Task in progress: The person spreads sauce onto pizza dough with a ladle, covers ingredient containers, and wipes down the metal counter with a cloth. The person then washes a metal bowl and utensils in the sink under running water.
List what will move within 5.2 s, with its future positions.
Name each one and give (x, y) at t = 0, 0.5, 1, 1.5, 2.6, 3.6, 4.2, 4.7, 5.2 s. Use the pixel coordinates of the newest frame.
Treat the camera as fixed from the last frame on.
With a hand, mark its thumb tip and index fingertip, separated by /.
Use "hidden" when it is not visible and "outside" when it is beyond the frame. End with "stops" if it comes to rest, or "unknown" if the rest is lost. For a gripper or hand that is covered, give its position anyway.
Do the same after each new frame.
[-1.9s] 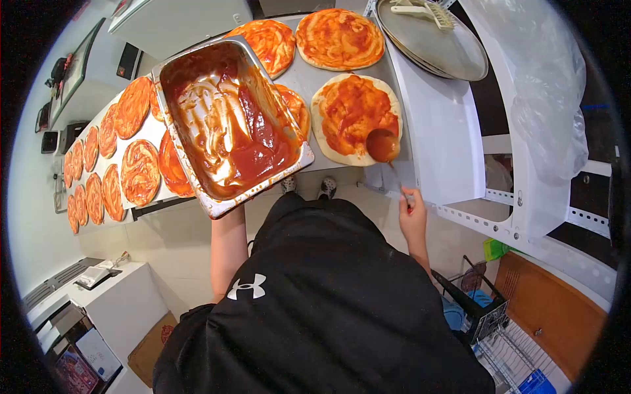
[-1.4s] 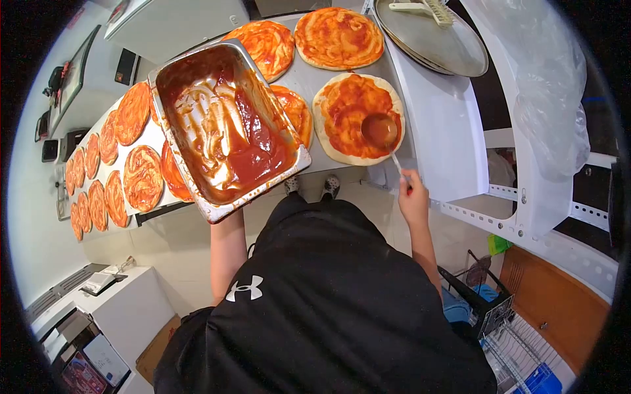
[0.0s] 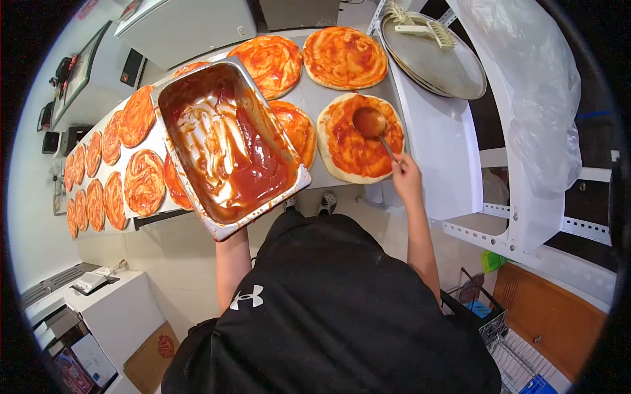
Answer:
rectangular metal sauce pan: (229, 146) (215, 147) (213, 154) (209, 158) hidden hidden (203, 150) (214, 137) (213, 141)
metal ladle with red handle: (386, 147) (370, 148) (370, 154) (379, 161) (361, 182) (352, 152) (373, 159) (360, 176) (375, 195)
left hand: (192, 176)/(204, 147) (181, 172)/(195, 149) (176, 182)/(187, 158) (173, 194)/(188, 164) unknown
right hand: (395, 165)/(394, 160) (380, 163)/(378, 157) (382, 174)/(381, 167) (389, 184)/(388, 178) (378, 201)/(374, 191) (362, 180)/(361, 165) (378, 186)/(378, 175) (365, 200)/(366, 191) (383, 221)/(383, 212)

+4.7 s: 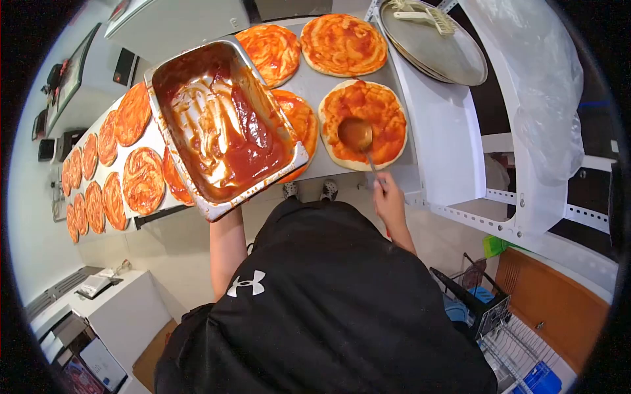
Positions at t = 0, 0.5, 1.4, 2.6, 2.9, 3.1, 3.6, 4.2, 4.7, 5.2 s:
rectangular metal sauce pan: (224, 126) (223, 130) (223, 133) (225, 136) (225, 138) (226, 139) (225, 136) (218, 143) (202, 142) (198, 138)
metal ladle with red handle: (371, 163) (386, 182) (383, 182) (379, 175) (386, 181) (392, 180) (390, 184) (374, 161) (361, 158) (352, 140)
left hand: (191, 158)/(204, 138) (190, 164)/(202, 145) (190, 166)/(204, 147) (183, 166)/(195, 142) (184, 177)/(198, 149) (184, 175)/(197, 147) (186, 174)/(197, 149) (182, 172)/(195, 143) (168, 176)/(180, 149) (168, 169)/(176, 145)
right hand: (376, 186)/(377, 178) (395, 206)/(394, 197) (392, 207)/(392, 197) (391, 196)/(390, 187) (399, 202)/(398, 193) (405, 201)/(404, 193) (404, 208)/(404, 199) (385, 180)/(385, 172) (374, 171)/(372, 163) (364, 151)/(363, 143)

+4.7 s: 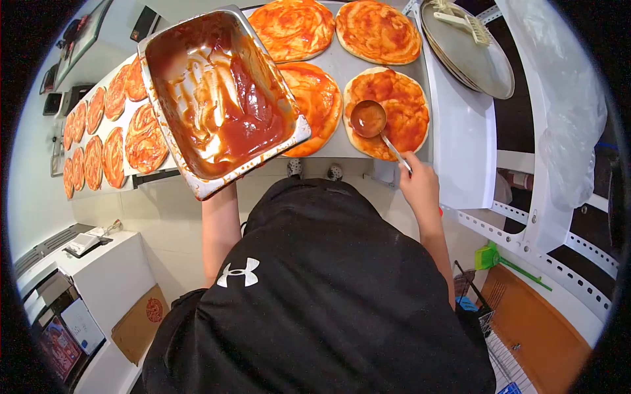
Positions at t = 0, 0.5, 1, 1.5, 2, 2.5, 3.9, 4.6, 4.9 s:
rectangular metal sauce pan: (222, 99) (217, 95) (219, 92) (223, 90) (218, 87) (214, 87) (216, 89) (240, 76) (258, 71)
metal ladle with red handle: (390, 146) (383, 125) (411, 123) (402, 125) (391, 125) (406, 105) (399, 98) (423, 145) (442, 117)
left hand: (177, 133)/(196, 105) (178, 125)/(192, 99) (172, 124)/(194, 95) (176, 124)/(199, 99) (171, 122)/(194, 93) (170, 117)/(189, 91) (183, 112)/(199, 95) (205, 90)/(219, 76) (214, 93)/(235, 78)
right hand: (402, 161)/(402, 153) (394, 139)/(394, 131) (413, 138)/(405, 131) (404, 155)/(408, 139) (395, 145)/(395, 140) (413, 118)/(412, 112) (403, 116)/(405, 109) (423, 174)/(426, 162) (448, 140)/(447, 131)

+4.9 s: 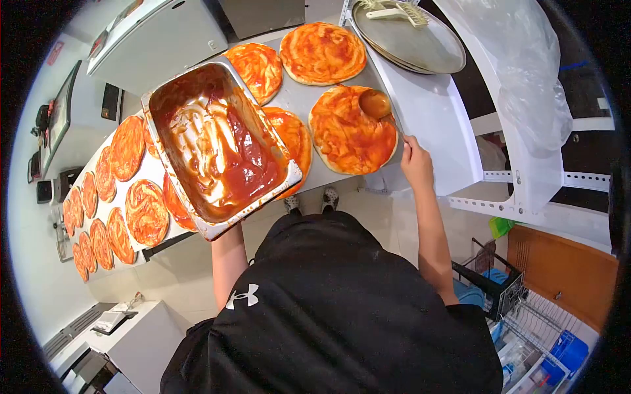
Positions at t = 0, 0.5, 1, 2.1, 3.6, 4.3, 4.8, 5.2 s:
rectangular metal sauce pan: (219, 147) (223, 145) (231, 143) (209, 154) (227, 155) (220, 171) (209, 165) (198, 166)
metal ladle with red handle: (397, 127) (408, 164) (409, 159) (368, 160) (408, 173) (363, 157) (376, 129) (371, 99)
left hand: (189, 178)/(202, 158) (194, 176)/(207, 156) (203, 174)/(217, 155) (189, 180)/(200, 163) (203, 184)/(212, 170) (193, 216)/(200, 190) (186, 204)/(193, 182) (175, 203)/(182, 179)
right hand: (409, 147)/(406, 139) (418, 187)/(416, 181) (419, 183)/(417, 176) (379, 185)/(380, 174) (417, 196)/(416, 187) (386, 178)/(383, 166) (398, 150)/(391, 136) (393, 112)/(383, 100)

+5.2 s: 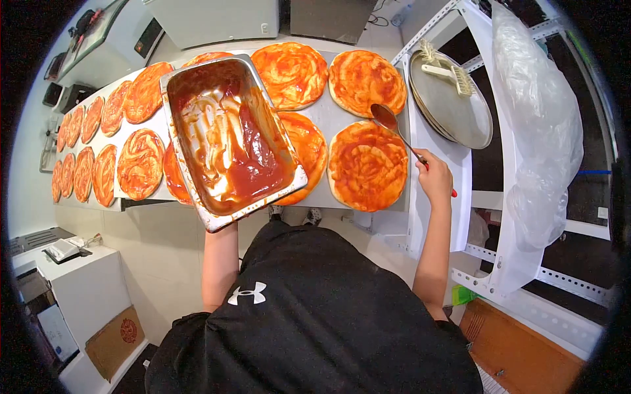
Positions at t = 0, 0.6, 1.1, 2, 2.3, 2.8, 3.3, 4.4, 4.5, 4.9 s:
rectangular metal sauce pan: (231, 141) (222, 137) (223, 140) (224, 146) (223, 157) (229, 171) (226, 183) (259, 175) (265, 171) (256, 150)
metal ladle with red handle: (409, 147) (409, 138) (407, 137) (386, 156) (392, 178) (368, 200) (378, 215) (410, 200) (416, 188) (389, 211)
right hand: (423, 166)/(418, 152) (427, 153)/(419, 141) (427, 153)/(418, 141) (396, 177)/(394, 168) (402, 199)/(400, 191) (386, 218)/(382, 209) (394, 235)/(391, 224) (411, 216)/(412, 209) (417, 214)/(419, 207) (386, 246)/(392, 234)

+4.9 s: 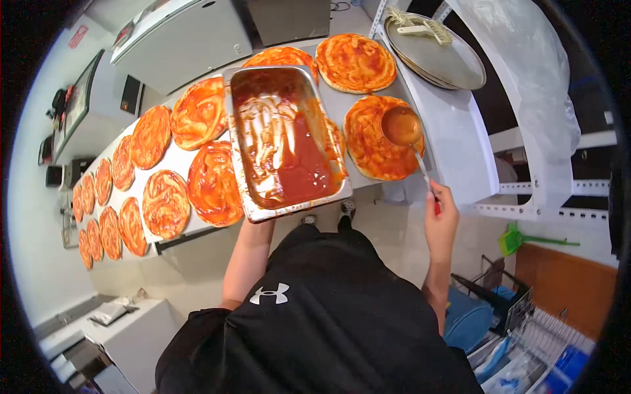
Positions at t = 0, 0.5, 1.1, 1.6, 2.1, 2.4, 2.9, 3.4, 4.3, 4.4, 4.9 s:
rectangular metal sauce pan: (284, 143) (354, 178) (471, 323) (477, 351) (530, 303) (575, 270) (589, 183) (568, 86) outside outside outside
metal ladle with red handle: (421, 164) (369, 204) (447, 337) (458, 349) (517, 300) (569, 270) (586, 191) (568, 96) outside outside outside
left hand: (240, 160)/(255, 139) (312, 163)/(344, 161) (468, 311)/(478, 315) (473, 345)/(476, 339) (524, 290)/(525, 293) (569, 261)/(567, 261) (584, 179)/(584, 178) (561, 87)/(562, 84) outside outside outside
right hand: (429, 198)/(430, 185) (371, 262)/(383, 236) outside/(448, 385) outside (529, 354)/(531, 343) (567, 300)/(568, 291) (591, 210)/(588, 202) (579, 110)/(573, 103) outside outside outside

